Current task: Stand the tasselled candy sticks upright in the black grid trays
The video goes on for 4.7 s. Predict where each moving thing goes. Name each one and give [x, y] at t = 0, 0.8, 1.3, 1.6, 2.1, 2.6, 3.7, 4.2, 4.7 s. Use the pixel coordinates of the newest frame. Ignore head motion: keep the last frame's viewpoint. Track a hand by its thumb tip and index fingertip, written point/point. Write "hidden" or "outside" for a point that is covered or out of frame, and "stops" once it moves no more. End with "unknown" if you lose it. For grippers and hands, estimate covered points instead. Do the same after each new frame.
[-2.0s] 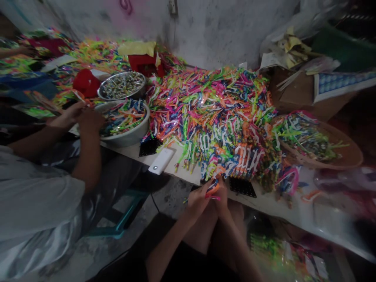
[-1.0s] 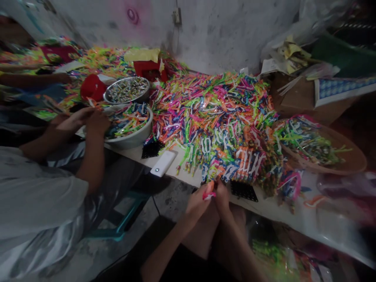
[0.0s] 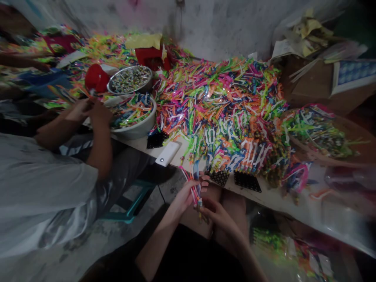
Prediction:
small bunch of pink, orange and blue candy sticks: [196, 190] [191, 190] [197, 181] [206, 176] [201, 182] [207, 187] [194, 188] [192, 186] [188, 188]
blue and white tasselled candy stick: [199, 188] [233, 177] [220, 169] [220, 167] [221, 169] [223, 164] hidden hidden hidden
orange tasselled candy stick: hidden hidden hidden hidden hidden [209, 187] [231, 177] [229, 167] [229, 165]
left hand: [200, 182]/[203, 174] [200, 183]/[200, 180] [209, 177]/[207, 175] [216, 177]/[213, 173] [212, 175]/[210, 176] [215, 175]/[216, 182] [203, 180]/[202, 178] [201, 178]/[201, 177] [198, 179]/[198, 177]
right hand: [199, 208]/[195, 203] [218, 179]/[220, 180] [213, 176]/[216, 178] [214, 178]/[214, 178] [214, 182]/[215, 179] [212, 212]/[207, 215] [221, 174]/[219, 177] [221, 174]/[221, 170] [220, 174]/[219, 170]

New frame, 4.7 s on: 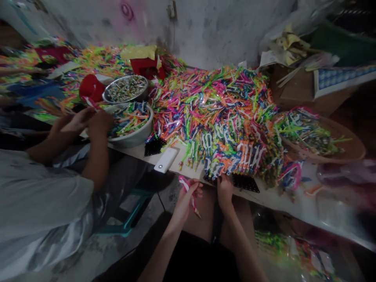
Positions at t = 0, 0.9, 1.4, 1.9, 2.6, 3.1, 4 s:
small bunch of pink, orange and blue candy sticks: [189, 193] [226, 177] [227, 176] [224, 170] [223, 169] stops
left hand: [199, 183]/[198, 181] [216, 183]/[211, 175] [206, 184]/[206, 183] [214, 184]/[216, 179] [219, 186]/[221, 175] [222, 167]/[224, 160] [223, 160]/[223, 157]
right hand: [219, 177]/[218, 173] [219, 188]/[218, 187] [219, 179]/[220, 182] [219, 178]/[217, 180] [221, 181]/[216, 176] [217, 178]/[216, 173] [217, 179]/[216, 175]

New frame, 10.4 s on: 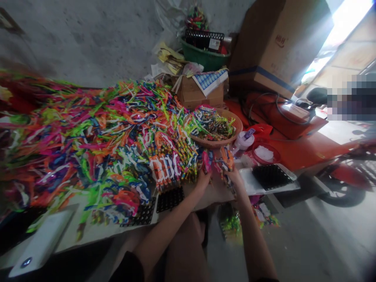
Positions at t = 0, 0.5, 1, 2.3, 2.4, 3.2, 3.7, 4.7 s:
large bunch of pink, orange and blue candy sticks: [220, 165] [226, 168] [222, 173] [231, 191] [224, 195] [161, 269] outside outside
right hand: [224, 171]/[225, 162] [227, 177]/[228, 167] [215, 181]/[221, 170] [227, 197]/[234, 189] [219, 201]/[227, 193] outside/[167, 260] outside [164, 250]/[169, 239]

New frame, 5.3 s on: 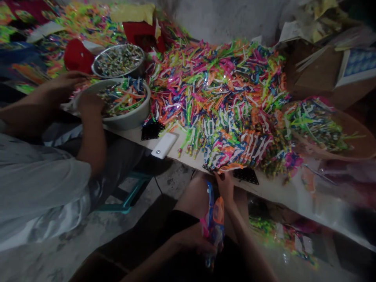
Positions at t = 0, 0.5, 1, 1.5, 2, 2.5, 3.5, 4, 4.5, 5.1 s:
large bunch of pink, orange and blue candy sticks: [213, 223] [216, 219] [213, 217] [200, 190] [201, 188] [196, 185] [191, 188] [192, 187] stops
orange tasselled candy stick: [229, 168] [223, 162] [223, 162] [222, 158] hidden hidden hidden hidden hidden hidden
blue and white tasselled candy stick: hidden hidden hidden [208, 192] [212, 190] [243, 171] [230, 160] [228, 159] hidden hidden
orange tasselled candy stick: hidden hidden hidden hidden hidden hidden hidden hidden [196, 174] [213, 179]
left hand: [216, 258]/[221, 245] [220, 253]/[224, 243] [221, 243]/[222, 234] [212, 194]/[208, 189] [212, 192]/[208, 187] [204, 189]/[202, 188] [198, 189]/[196, 188] [200, 188]/[198, 185] [198, 183]/[200, 181] [205, 184]/[202, 179]
right hand: [216, 171]/[218, 171] [214, 169]/[216, 171] [215, 174]/[216, 171] [208, 218]/[208, 207] [213, 210]/[208, 206] [230, 172]/[230, 172] [222, 167]/[222, 168] [222, 167]/[221, 166] [216, 181]/[215, 179] [220, 200]/[216, 191]

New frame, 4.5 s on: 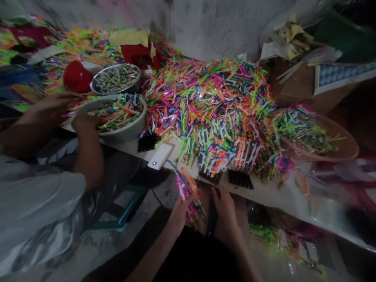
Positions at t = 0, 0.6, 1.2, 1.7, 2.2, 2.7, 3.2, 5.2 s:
large bunch of pink, orange and blue candy sticks: [189, 195] [190, 195] [197, 197] [192, 198] [186, 195] [187, 195] [189, 199] [183, 199]
orange tasselled candy stick: [192, 183] [209, 187] [208, 198] [232, 201] [231, 172] [225, 167] [220, 168] hidden
left hand: [194, 192]/[197, 190] [200, 193]/[198, 188] [206, 200]/[206, 198] [203, 204]/[203, 196] [197, 198]/[197, 195] [197, 197]/[197, 195] [199, 204]/[200, 197] [193, 196]/[193, 191]
right hand: [213, 189]/[211, 187] [217, 208]/[213, 199] [206, 217]/[203, 213] [217, 200]/[214, 197] [225, 174]/[223, 174] [223, 171]/[227, 175] [217, 186]/[219, 188] [217, 174]/[222, 178]

